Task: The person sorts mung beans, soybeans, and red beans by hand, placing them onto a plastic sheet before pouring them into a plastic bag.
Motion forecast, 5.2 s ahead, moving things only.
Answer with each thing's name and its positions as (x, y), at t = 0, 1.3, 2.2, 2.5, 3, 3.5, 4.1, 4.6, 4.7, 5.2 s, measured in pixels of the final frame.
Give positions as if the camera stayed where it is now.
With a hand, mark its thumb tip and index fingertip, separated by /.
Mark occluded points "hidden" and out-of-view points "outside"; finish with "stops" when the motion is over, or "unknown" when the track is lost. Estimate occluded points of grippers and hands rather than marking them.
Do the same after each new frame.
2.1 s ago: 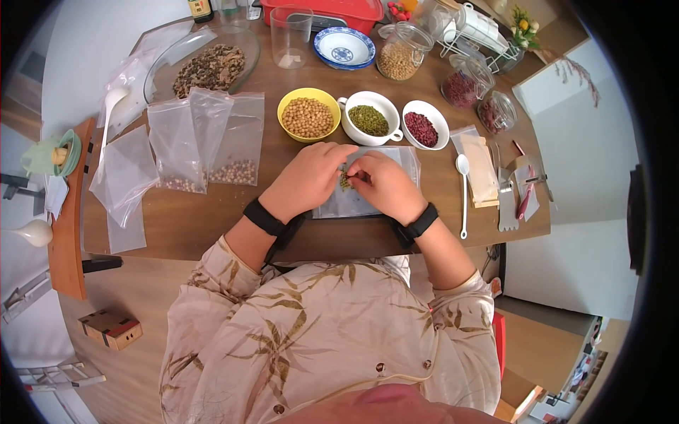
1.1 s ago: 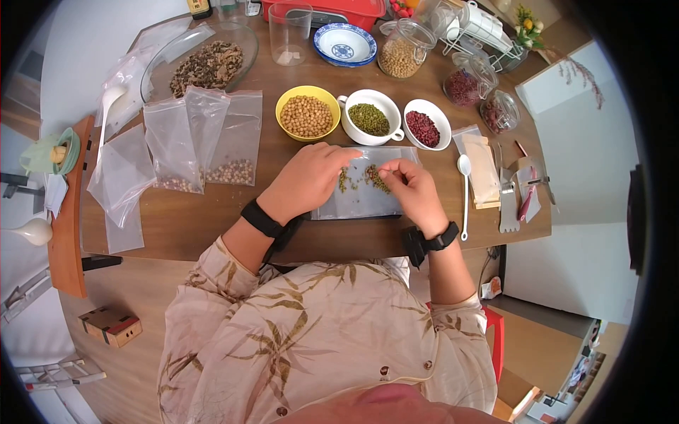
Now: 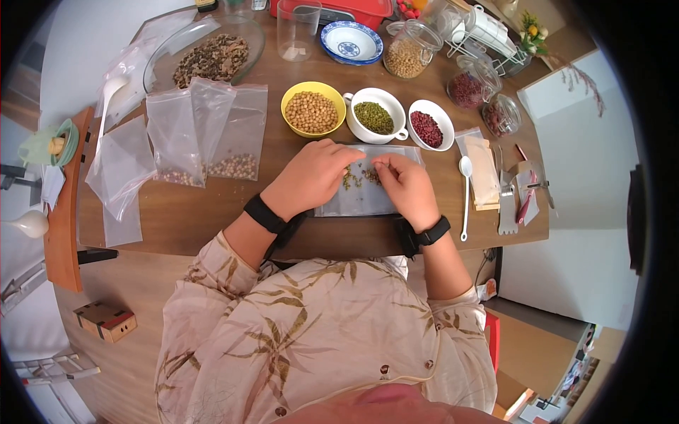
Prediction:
right hand: (376, 169)/(375, 165) (378, 170)/(378, 163) (393, 162)/(389, 164) (398, 167)/(390, 164) (377, 173)/(377, 168) (389, 175)/(383, 171) (372, 179)/(372, 177) (404, 171)/(396, 174) (415, 161)/(405, 164) (467, 114)/(445, 100)

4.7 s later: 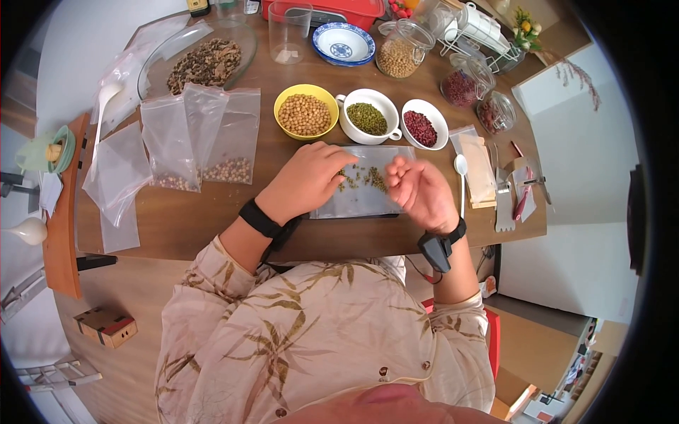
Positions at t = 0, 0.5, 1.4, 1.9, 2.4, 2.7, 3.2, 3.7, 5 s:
left hand: (341, 180)/(356, 161) (340, 180)/(354, 162) (340, 181)/(355, 161) (334, 174)/(355, 160) (330, 172)/(355, 159) (329, 172)/(354, 159) (338, 176)/(355, 160) stops
right hand: (409, 161)/(398, 164) (460, 112)/(438, 99) (371, 184)/(372, 180) (399, 165)/(401, 160) (369, 181)/(369, 177) (379, 172)/(377, 171) (387, 188)/(383, 180) (375, 187)/(377, 181) (439, 156)/(391, 137)

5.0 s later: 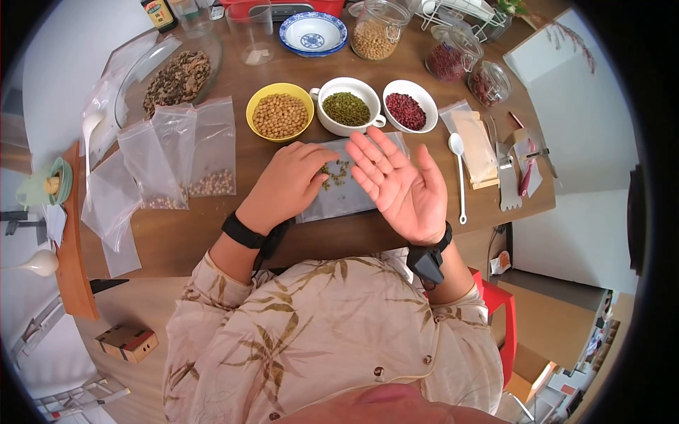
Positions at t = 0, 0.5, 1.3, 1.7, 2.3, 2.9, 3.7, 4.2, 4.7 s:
left hand: (322, 178)/(336, 157) (322, 179)/(337, 158) (334, 189)/(340, 160) (343, 205)/(343, 158) (332, 183)/(343, 168) (339, 177)/(345, 169) (342, 169)/(342, 164) (332, 164)/(330, 160) (326, 168)/(326, 158)
right hand: (424, 142)/(368, 128) (437, 92)/(414, 81) (444, 111)/(445, 86) (422, 103)/(426, 75) (424, 178)/(416, 166) (396, 190)/(388, 181) stops

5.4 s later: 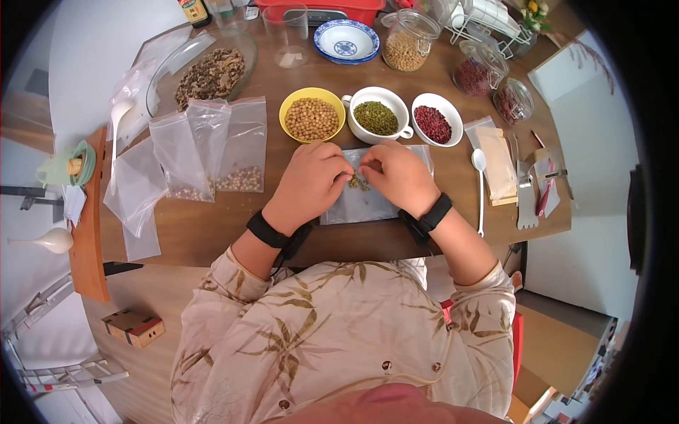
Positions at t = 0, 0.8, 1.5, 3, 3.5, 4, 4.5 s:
left hand: (344, 179)/(348, 173) (354, 185)/(357, 182) (353, 177)/(356, 172) (363, 183)/(365, 176) (362, 188)/(368, 182) (351, 168)/(351, 163) (346, 165)/(346, 160)
right hand: (366, 168)/(369, 165) (404, 176)/(406, 170) (395, 179)/(396, 174) (389, 186)/(392, 174) (377, 185)/(383, 154) (374, 179)/(373, 157) (355, 181)/(359, 178)

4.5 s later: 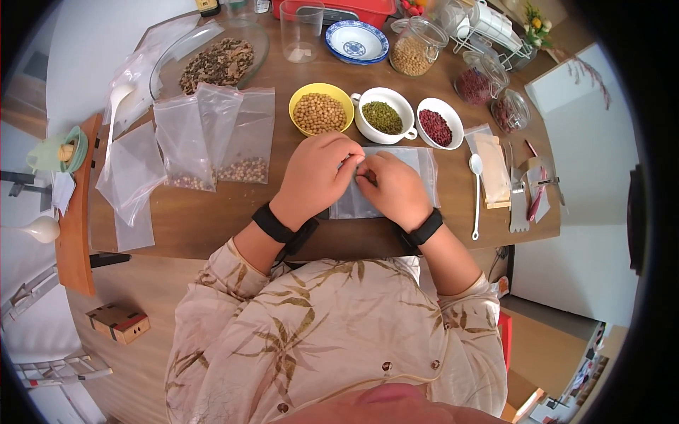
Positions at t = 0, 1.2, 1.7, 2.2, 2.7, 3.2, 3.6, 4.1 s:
left hand: (357, 159)/(358, 155) (368, 176)/(371, 169) (356, 160)/(359, 152) (269, 118)/(267, 113) (143, 92)/(141, 89) outside (197, 49)/(203, 43) (256, 99)/(273, 82)
right hand: (361, 177)/(365, 174) (383, 168)/(377, 174) (405, 177)/(405, 169) (461, 199)/(452, 193) (460, 204)/(450, 201) (459, 202)/(451, 197) (459, 201)/(451, 197) (452, 202)/(444, 197)

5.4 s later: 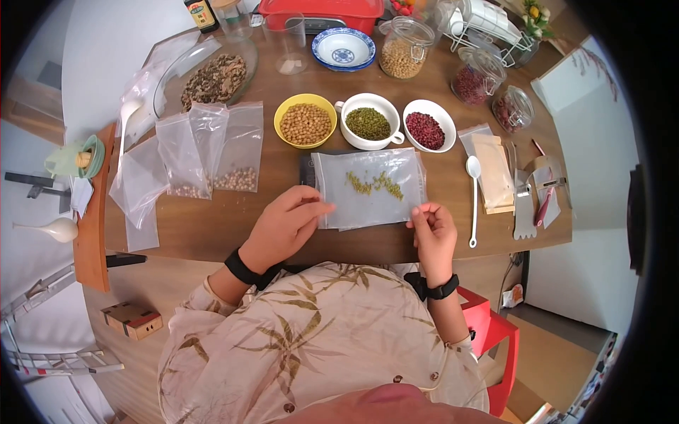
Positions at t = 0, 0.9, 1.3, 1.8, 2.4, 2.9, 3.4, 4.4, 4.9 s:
clear plastic zip bag: (368, 189) (381, 135) (383, 135) (382, 186) (370, 188) (364, 190) (309, 139) (351, 177) (366, 180)
small pile of mung beans: (375, 184) (364, 120) hidden hidden hidden hidden hidden hidden hidden
left hand: (313, 219)/(332, 208) (344, 140)/(356, 125) (334, 132)/(343, 116) (332, 215)/(346, 205) (320, 223)/(334, 213) (307, 225)/(321, 215) (242, 175)/(250, 163) (285, 219)/(294, 214) (315, 225)/(320, 214)
right hand: (416, 208)/(418, 208) (419, 151)/(421, 146) (424, 144)/(429, 130) (430, 204)/(439, 187) (414, 212)/(420, 202) (415, 214)/(419, 210) (385, 138)/(386, 139) (414, 192)/(417, 192) (416, 208)/(421, 211)

